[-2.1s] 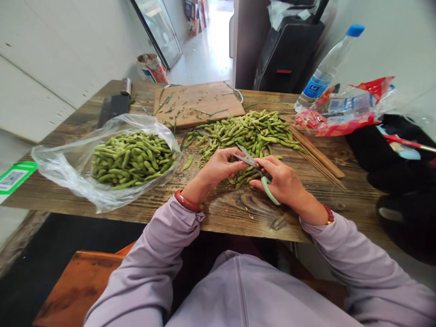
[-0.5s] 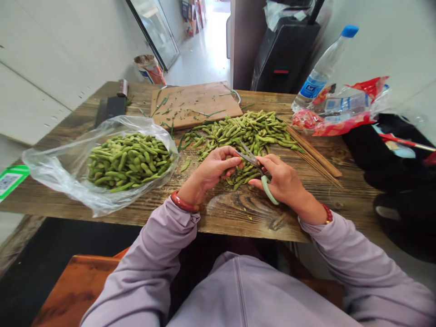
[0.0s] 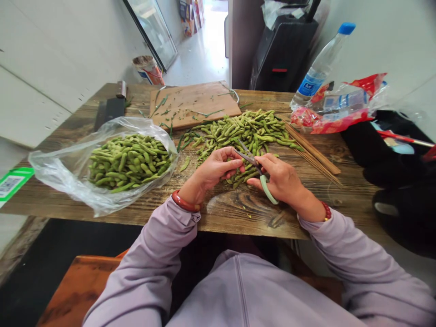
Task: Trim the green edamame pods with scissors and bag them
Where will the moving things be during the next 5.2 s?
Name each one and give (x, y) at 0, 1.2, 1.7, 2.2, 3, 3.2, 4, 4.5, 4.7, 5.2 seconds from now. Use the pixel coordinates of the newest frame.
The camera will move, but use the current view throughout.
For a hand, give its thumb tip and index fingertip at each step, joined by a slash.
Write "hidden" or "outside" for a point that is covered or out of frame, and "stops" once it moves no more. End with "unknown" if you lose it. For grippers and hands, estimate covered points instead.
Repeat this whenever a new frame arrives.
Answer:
scissors with pale green handles: (258, 169) (260, 161) (260, 160) (264, 161) (264, 161) (264, 162) (262, 164) (256, 169) (255, 169) (259, 166)
small handful of green edamame pods: hidden hidden (229, 166) (232, 149) (220, 160) (220, 162) (229, 152) (236, 158) stops
left hand: (247, 162)/(241, 162) (195, 167)/(194, 170) (229, 171)/(231, 170) (240, 151)/(240, 149) (221, 162)/(222, 164) (218, 166)/(222, 166) (233, 157)/(234, 158) (246, 164)/(248, 164) (248, 166)/(249, 165) (241, 160)/(241, 159)
right hand: (247, 181)/(250, 163) (254, 173)/(257, 158) (255, 171)/(256, 157) (256, 168)/(257, 154) (256, 172)/(257, 157) (255, 173)/(256, 158) (253, 174)/(253, 157) (248, 181)/(247, 162) (247, 182)/(247, 163) (251, 176)/(252, 161)

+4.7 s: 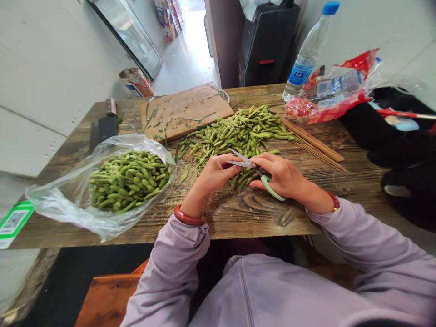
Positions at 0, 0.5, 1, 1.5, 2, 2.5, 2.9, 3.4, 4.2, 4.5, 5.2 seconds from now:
small handful of green edamame pods: (236, 163) (234, 161) (230, 158) (240, 163) (217, 150) (225, 160) (216, 157) (234, 159) (238, 163) stops
left hand: (248, 168)/(249, 167) (241, 163)/(241, 162) (237, 158)/(230, 155) (250, 164)/(246, 163) (220, 146)/(220, 148) (230, 160)/(225, 160) (219, 160)/(222, 160) (241, 163)/(241, 157) (252, 167)/(252, 166) (247, 163)/(247, 163) (246, 163)/(240, 161)
right hand: (251, 184)/(247, 165) (253, 177)/(252, 162) (251, 178)/(250, 158) (251, 180)/(249, 161) (254, 174)/(253, 158) (254, 175)/(252, 160) (255, 176)/(253, 161) (252, 177)/(250, 159) (251, 180)/(249, 164) (252, 178)/(250, 163) (250, 181)/(249, 159)

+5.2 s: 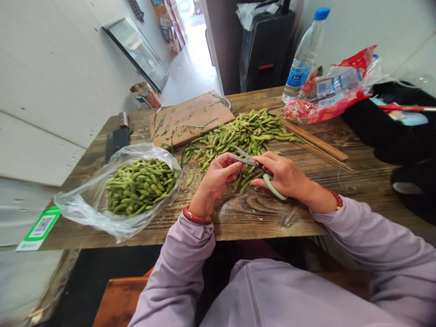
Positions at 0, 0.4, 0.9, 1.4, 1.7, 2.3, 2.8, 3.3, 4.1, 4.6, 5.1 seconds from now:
small handful of green edamame pods: (238, 163) (226, 161) (222, 159) (226, 163) (226, 159) (219, 162) (234, 162) (236, 157) (241, 163) (239, 163) (236, 160)
left hand: (246, 165)/(241, 164) (233, 154)/(227, 158) (227, 158)/(228, 159) (227, 165)/(228, 163) (233, 159)/(232, 155) (226, 155)/(224, 156) (237, 163)/(238, 162) (242, 163)/(239, 158) (252, 166)/(251, 164) (250, 166)/(249, 165) (241, 159)/(234, 160)
right hand: (252, 182)/(250, 162) (255, 177)/(254, 162) (255, 176)/(254, 161) (256, 176)/(254, 161) (256, 174)/(254, 159) (257, 174)/(254, 159) (257, 175)/(253, 160) (258, 173)/(255, 156) (255, 181)/(253, 164) (256, 180)/(254, 165) (256, 176)/(255, 157)

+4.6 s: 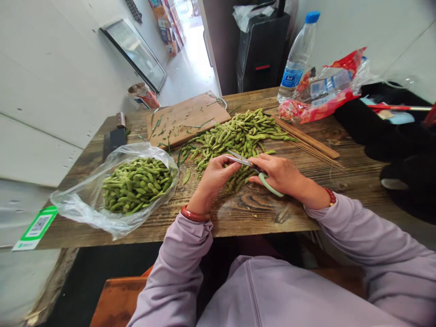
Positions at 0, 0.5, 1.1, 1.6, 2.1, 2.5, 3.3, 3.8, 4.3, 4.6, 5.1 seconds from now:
scissors with pale green handles: (256, 168) (257, 163) (258, 165) (251, 165) (259, 156) (265, 151) (262, 152) (262, 154) (261, 159) (264, 158) (259, 163)
small handful of green edamame pods: (233, 162) (230, 158) (233, 160) (223, 160) hidden hidden hidden hidden hidden hidden hidden
left hand: (244, 164)/(243, 164) (235, 158)/(228, 159) (240, 160)/(233, 162) (228, 152)/(222, 160) (145, 151)/(139, 162) (210, 177)/(208, 179) (230, 157)/(231, 153) (214, 151)/(219, 146) (229, 162)/(233, 166) (231, 159)/(233, 155) (234, 155)/(231, 153)
right hand: (251, 178)/(248, 164) (251, 174)/(249, 156) (249, 176)/(249, 160) (248, 175)/(247, 161) (252, 166)/(253, 151) (255, 160)/(256, 147) (254, 162)/(254, 148) (254, 166)/(254, 151) (253, 170)/(253, 154) (255, 169)/(254, 154) (252, 174)/(249, 157)

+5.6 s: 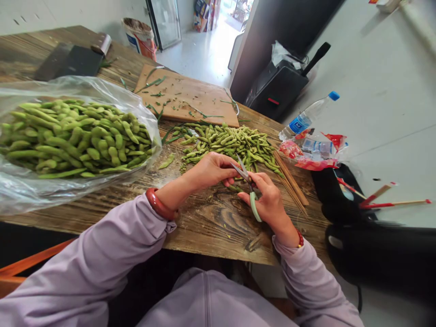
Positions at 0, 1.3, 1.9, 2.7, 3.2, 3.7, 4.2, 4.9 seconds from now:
scissors with pale green handles: (249, 183) (249, 187) (255, 183) (249, 187) (261, 179) (259, 180) (257, 180) (251, 187)
small handful of green edamame pods: (237, 173) (235, 175) (234, 167) (236, 175) (228, 165) (229, 169) (238, 165) (235, 170)
left hand: (244, 175)/(246, 175) (244, 181)/(244, 180) (240, 162)/(232, 159) (246, 181)/(239, 189) (229, 172)/(233, 174) (232, 177)/(231, 176) (241, 171)/(238, 175) (244, 181)/(241, 177)
right hand: (240, 193)/(244, 173) (239, 194)/(241, 176) (240, 193)/(248, 170) (239, 194)/(242, 176) (249, 187)/(253, 171) (248, 187)/(252, 171) (246, 188)/(251, 172) (238, 196)/(242, 175)

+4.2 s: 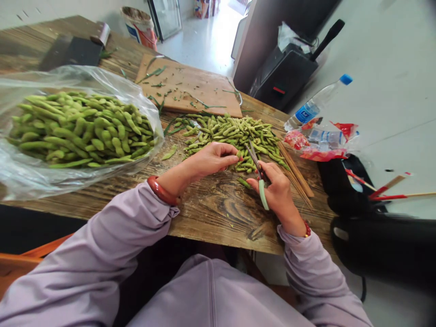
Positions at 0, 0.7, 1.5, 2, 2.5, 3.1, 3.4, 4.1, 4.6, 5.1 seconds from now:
scissors with pale green handles: (259, 171) (253, 177) (252, 178) (252, 177) (258, 171) (256, 174) (257, 172) (260, 171) (259, 173) (256, 170)
small handful of green edamame pods: (239, 155) (237, 161) (235, 163) (236, 164) (238, 152) (242, 159) (242, 154) hidden hidden hidden
left hand: (242, 161)/(240, 165) (246, 171)/(243, 167) (243, 169)/(244, 170) (244, 172)/(242, 173) (239, 152)/(236, 151) (247, 161)/(242, 160) (243, 153)/(236, 153) (216, 145)/(214, 147) (213, 147)/(213, 150) (221, 152)/(218, 152)
right hand: (248, 179)/(253, 162) (240, 186)/(244, 166) (244, 184)/(245, 169) (242, 184)/(245, 169) (245, 181)/(252, 161) (244, 182)/(250, 165) (247, 179)/(251, 165) stops

